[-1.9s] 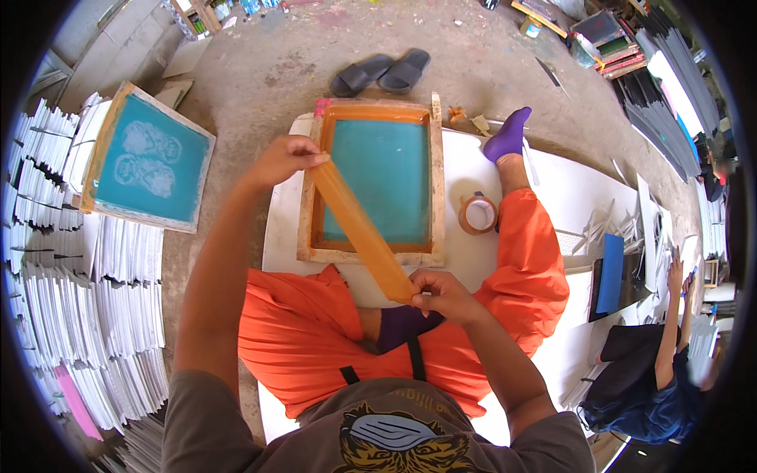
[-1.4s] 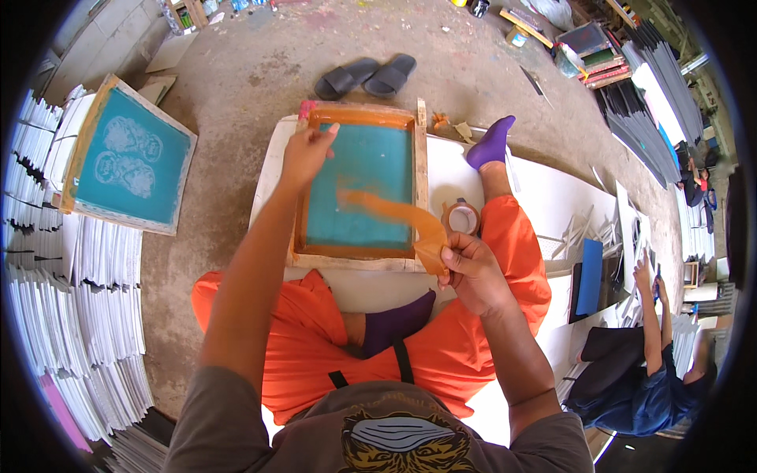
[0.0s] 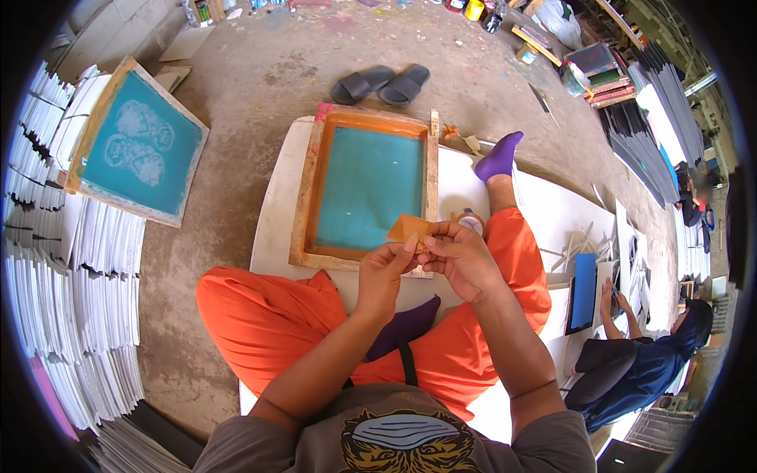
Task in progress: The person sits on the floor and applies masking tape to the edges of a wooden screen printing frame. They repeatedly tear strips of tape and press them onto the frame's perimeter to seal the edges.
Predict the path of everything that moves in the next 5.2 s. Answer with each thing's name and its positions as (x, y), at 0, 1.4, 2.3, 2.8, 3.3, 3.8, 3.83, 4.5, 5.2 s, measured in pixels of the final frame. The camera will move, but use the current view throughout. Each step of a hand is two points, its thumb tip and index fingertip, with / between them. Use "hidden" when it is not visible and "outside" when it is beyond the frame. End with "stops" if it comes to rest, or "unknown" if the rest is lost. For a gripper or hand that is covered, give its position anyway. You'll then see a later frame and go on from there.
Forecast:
strip of brown tape: (410, 229) (394, 275) (374, 252) (369, 246) (364, 247) (362, 250) (362, 251) (361, 263) (362, 266)
left hand: (409, 240)/(416, 250) (400, 262)/(419, 236) (306, 238)/(301, 239) (299, 230)/(298, 236) (298, 234)/(291, 225) (291, 244)/(299, 242) (291, 245)/(301, 243) (296, 261)/(306, 253) (295, 263)/(308, 257)
right hand: (429, 235)/(427, 231) (409, 274)/(415, 268) (446, 258)/(449, 256) (435, 251)/(439, 242) (432, 258)/(434, 256) (433, 260)/(424, 254) (432, 261)/(423, 255) (426, 275)/(417, 268) (426, 277)/(419, 272)

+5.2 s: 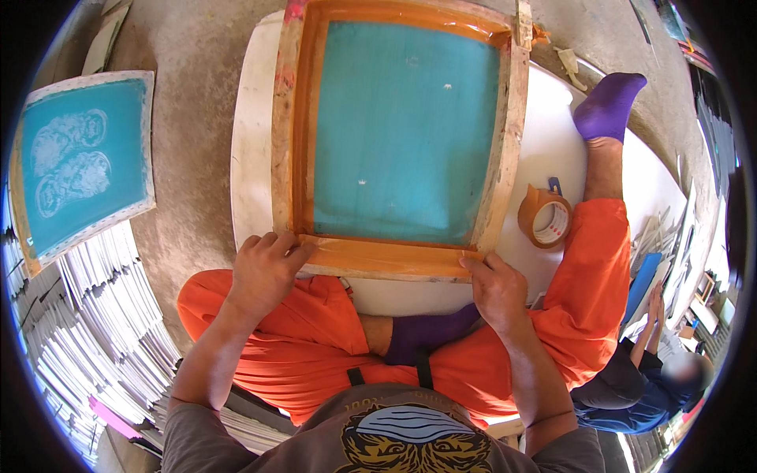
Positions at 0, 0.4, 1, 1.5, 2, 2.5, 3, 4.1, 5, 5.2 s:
strip of brown tape: (386, 257) (386, 256) (385, 254) (386, 253) (387, 253) (386, 253) (385, 253) (387, 257) (370, 255) (370, 256)
left hand: (290, 258)/(307, 247) (292, 260)/(307, 248) (296, 258)/(309, 248) (299, 258)/(309, 252) (304, 253)/(310, 246) (301, 257)/(310, 244) (300, 256)/(306, 246) (303, 255)/(305, 250) (305, 245)/(303, 243) (309, 247)/(303, 245)
right hand: (475, 271)/(466, 262) (472, 269)/(463, 259) (467, 271)/(458, 258) (473, 270)/(460, 260) (473, 272)/(460, 259) (474, 272)/(459, 259) (475, 270)/(459, 257) (472, 273)/(455, 261) (409, 283)/(410, 253) (412, 275)/(413, 253)

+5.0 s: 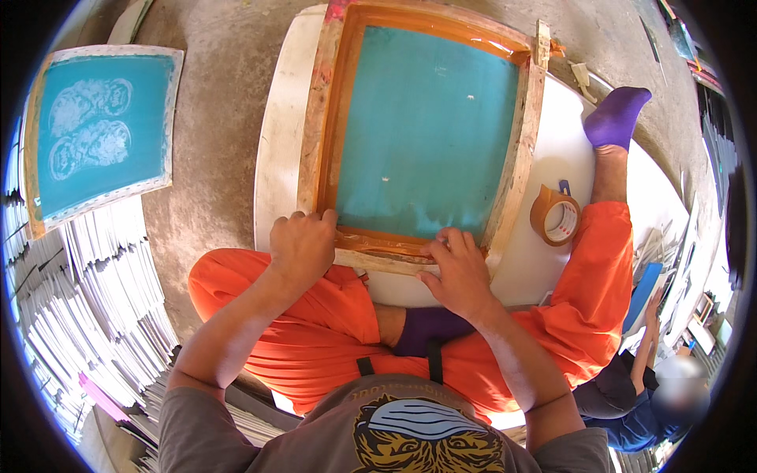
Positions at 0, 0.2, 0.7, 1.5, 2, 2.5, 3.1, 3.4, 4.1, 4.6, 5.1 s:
strip of brown tape: (388, 244) (388, 245) (413, 248) (412, 250) (406, 246) (401, 245) (396, 243) (392, 244) (396, 247) (401, 245) (408, 240)
left hand: (324, 230)/(322, 228) (328, 232)/(323, 230) (411, 262)/(412, 247) (399, 261)/(396, 252) (393, 277)/(396, 251) (384, 272)/(376, 247) (353, 268)/(339, 240) (335, 267)/(330, 235) (330, 260)/(334, 239) (327, 258)/(330, 234) (334, 251)/(340, 224)
right hand: (424, 274)/(426, 244) (426, 266)/(429, 245) (463, 264)/(465, 256) (467, 271)/(472, 260) (412, 282)/(420, 251) (424, 276)/(428, 248) (432, 273)/(436, 250) (424, 276)/(430, 250) (354, 264)/(350, 240) (363, 262)/(363, 242) (375, 282)/(371, 257)

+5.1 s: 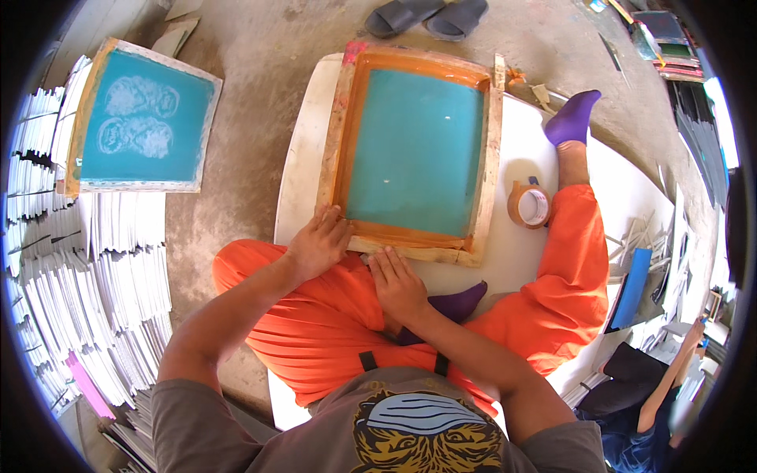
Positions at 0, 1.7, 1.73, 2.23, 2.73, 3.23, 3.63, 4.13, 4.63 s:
strip of brown tape: (406, 238) (395, 239) (395, 239) (402, 240) (401, 241) (401, 238) (401, 239) (402, 238) (386, 237)
left hand: (342, 250)/(349, 225) (464, 269)/(462, 248) (464, 269)/(462, 248) (467, 272)/(464, 249) (466, 270)/(465, 250) (465, 268)/(469, 248) (465, 268)/(470, 248) (462, 266)/(467, 250) (452, 259)/(446, 244)
right hand: (378, 275)/(375, 251) (472, 245)/(468, 242) (472, 244)/(468, 241) (479, 225)/(481, 207) (471, 230)/(473, 214) (480, 248)/(466, 237) (478, 251)/(475, 241) (481, 263)/(469, 239) (474, 268)/(466, 247)

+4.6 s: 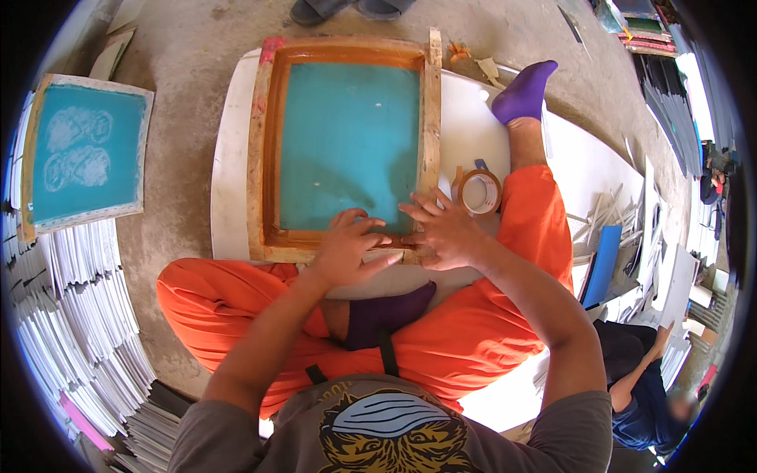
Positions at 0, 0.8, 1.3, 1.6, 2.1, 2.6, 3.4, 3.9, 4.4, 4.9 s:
strip of brown tape: (322, 240) (344, 248) (345, 248) (329, 243) (332, 241) (337, 241) (336, 237) (346, 237) (340, 237) (340, 239)
left hand: (393, 258)/(387, 241) (380, 232)/(402, 237) (387, 242)/(399, 222) (390, 274)/(390, 248) (385, 264)/(392, 245) (380, 259)/(386, 239) (371, 257)/(378, 237) (336, 255)/(330, 230) (291, 265)/(282, 230) (277, 218)/(248, 200)
right hand: (422, 264)/(410, 241) (429, 243)/(423, 203) (433, 255)/(421, 228) (408, 274)/(407, 243) (409, 269)/(409, 236) (416, 261)/(406, 234) (400, 262)/(400, 234) (405, 258)/(408, 237) (405, 258)/(408, 236) (413, 227)/(443, 196)

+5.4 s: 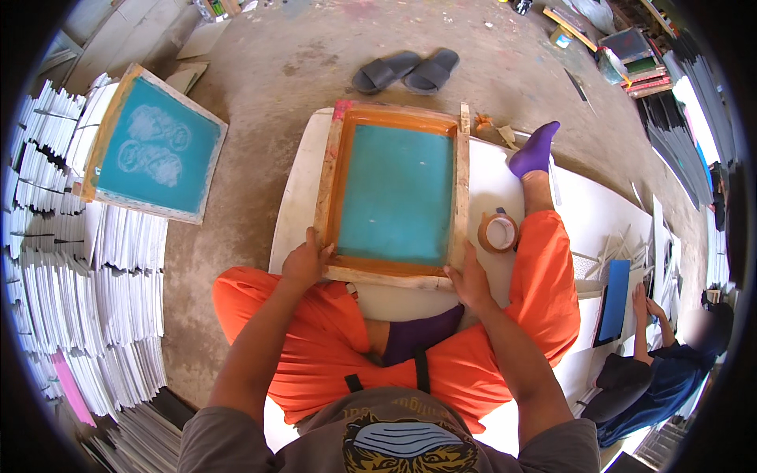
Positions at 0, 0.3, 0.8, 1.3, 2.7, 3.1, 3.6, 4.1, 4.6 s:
left hand: (331, 248)/(312, 232) (329, 252)/(308, 227) (330, 256)/(306, 236) (327, 264)/(304, 242) (326, 262)/(307, 243) (327, 259)/(306, 238) (350, 284)/(350, 255) (337, 273)/(338, 260) (337, 274)/(336, 259)
right hand: (448, 267)/(468, 239) (452, 265)/(465, 247) (450, 206)/(465, 186) (438, 149)/(458, 127) (432, 149)/(450, 123) (438, 147)/(452, 121) (434, 295)/(440, 272) (439, 286)/(442, 273) (452, 298)/(452, 284)

